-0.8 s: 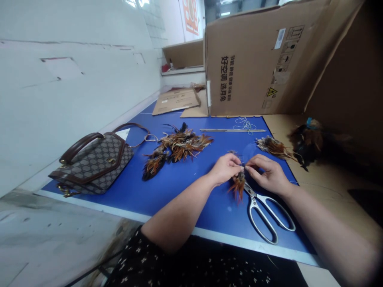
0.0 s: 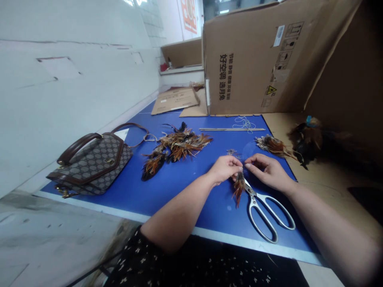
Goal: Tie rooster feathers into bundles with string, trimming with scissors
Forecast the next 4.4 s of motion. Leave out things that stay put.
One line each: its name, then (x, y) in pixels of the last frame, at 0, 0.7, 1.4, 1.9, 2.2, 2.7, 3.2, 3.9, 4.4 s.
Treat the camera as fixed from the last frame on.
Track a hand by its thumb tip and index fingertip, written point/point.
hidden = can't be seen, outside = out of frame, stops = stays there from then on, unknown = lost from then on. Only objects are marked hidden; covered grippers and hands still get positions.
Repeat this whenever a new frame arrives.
small brown feather bundle: (238, 183) (240, 186) (236, 187) (236, 186) (235, 188) (235, 177) (237, 174) (239, 179) (243, 169)
left hand: (243, 169)/(242, 167) (249, 175)/(244, 173) (249, 173)/(243, 170) (250, 174)/(244, 171) (249, 175)/(244, 172) (241, 162)/(236, 162) (243, 160)/(236, 161) (246, 165)/(241, 165) (244, 162)/(245, 165)
right hand: (247, 165)/(247, 165) (246, 169)/(244, 172) (249, 166)/(247, 165) (248, 170)/(248, 174) (251, 163)/(250, 167) (249, 167)/(245, 168) (249, 168)/(247, 171) (248, 166)/(244, 161) (248, 163)/(247, 161)

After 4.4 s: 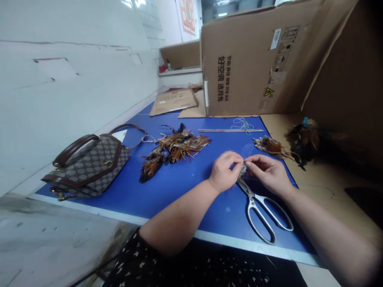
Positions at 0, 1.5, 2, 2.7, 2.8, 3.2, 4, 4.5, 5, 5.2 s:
small brown feather bundle: (242, 171) (241, 172) (241, 168) (237, 171) (238, 173) (231, 161) (203, 142) (204, 143) (201, 143) (204, 146)
silver scissors: (259, 206) (259, 206) (259, 206) (259, 206) (259, 206) (259, 206) (260, 208) (248, 188) (243, 172) (244, 166)
thin white tying string: (245, 161) (248, 161) (248, 160) (248, 157) (249, 158) (243, 162) (234, 165) (229, 162) (223, 158) (226, 160)
left hand: (242, 163)/(243, 166) (239, 164)/(245, 168) (236, 162)/(239, 165) (242, 159)/(238, 161) (243, 158)/(241, 161) (239, 156)/(234, 160) (210, 140)/(208, 145) (209, 137)/(207, 141) (205, 134)/(204, 139) (208, 135)/(207, 140)
right hand: (246, 164)/(245, 163) (250, 165)/(251, 165) (251, 162)/(253, 165) (250, 161)/(252, 161) (251, 161)/(252, 161) (247, 164)/(250, 166) (256, 210)/(262, 204) (252, 189)/(253, 187) (241, 175)/(240, 169) (238, 175)/(245, 165)

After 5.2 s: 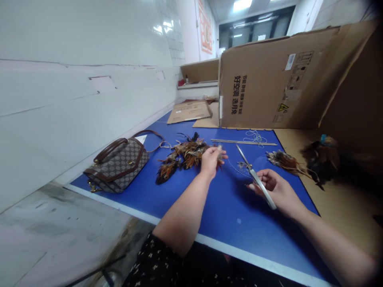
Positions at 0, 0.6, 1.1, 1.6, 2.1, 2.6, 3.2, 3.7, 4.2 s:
small brown feather bundle: (218, 155) (226, 160) (233, 163) (236, 167) (237, 171) (237, 173) (237, 174) stops
silver scissors: (257, 179) (259, 188) stops
left hand: (222, 146)/(220, 150) (231, 151)/(229, 153) (237, 155)/(236, 157) (240, 159)/(241, 157) (243, 163)/(241, 165) (244, 167)/(242, 168) (245, 167)/(242, 170) (245, 168)/(243, 170) (246, 169)/(243, 173)
right hand: (251, 187)/(258, 178) (260, 185)/(244, 183) (260, 183)/(243, 183) (261, 183)/(243, 182) (263, 184)/(243, 183) (271, 181)/(244, 183) (269, 183)/(245, 184) stops

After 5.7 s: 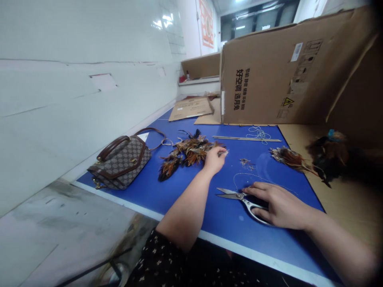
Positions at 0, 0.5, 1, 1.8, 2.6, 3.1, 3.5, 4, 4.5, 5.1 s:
left hand: (225, 154)/(226, 152) (206, 149)/(201, 144) (197, 149)/(199, 147) (207, 146)/(204, 140) (227, 152)/(229, 142) (246, 165)/(252, 160) (245, 164)/(251, 161) (245, 164)/(251, 162) stops
right hand: (256, 209)/(242, 191) (255, 208)/(241, 194) (254, 208)/(241, 193) (252, 198)/(243, 192) (281, 166)/(278, 161) (276, 165)/(278, 163) (285, 162)/(286, 159) (297, 160)/(300, 154) (298, 160)/(297, 158) (281, 167)/(284, 166)

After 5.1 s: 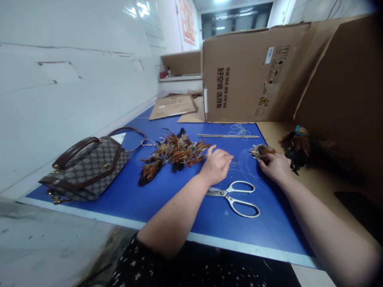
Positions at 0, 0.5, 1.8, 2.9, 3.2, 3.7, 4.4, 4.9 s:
small tuft of brown and gray feathers: hidden hidden hidden (250, 138) (240, 136) (244, 160) stops
left hand: (229, 162)/(234, 160) (229, 162)/(234, 160) (258, 161)/(260, 164) (252, 134)/(250, 141) (242, 132)/(238, 140) (248, 160)/(246, 166) (240, 162)/(239, 161) (238, 160)/(236, 163)
right hand: (260, 160)/(262, 159) (268, 153)/(269, 154) (270, 150)/(270, 153) (275, 152)/(276, 154) (272, 153)/(278, 150) (245, 166)/(239, 165) (244, 167)/(246, 174) (245, 165)/(247, 175)

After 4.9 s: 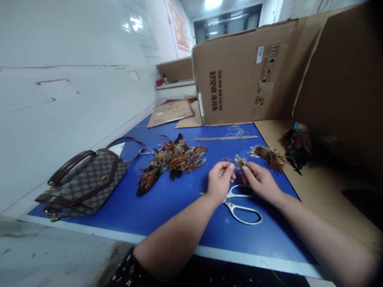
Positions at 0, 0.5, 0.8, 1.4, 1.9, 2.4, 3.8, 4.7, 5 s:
small tuft of brown and gray feathers: (241, 163) (242, 163) (240, 165) (241, 165) (240, 166) (240, 165) (250, 160) stops
left hand: (235, 164)/(233, 167) (235, 164)/(234, 166) (235, 165)/(234, 164) (241, 169)/(240, 164) (240, 168)/(240, 165) (240, 167)/(238, 167) (226, 157)/(224, 161) (239, 168)/(237, 171) (238, 167)/(236, 170)
right hand: (243, 169)/(246, 178) (243, 169)/(247, 178) (242, 171)/(245, 180) (242, 171)/(244, 180) (240, 173)/(242, 181) (241, 171)/(244, 180) (248, 163)/(248, 170) stops

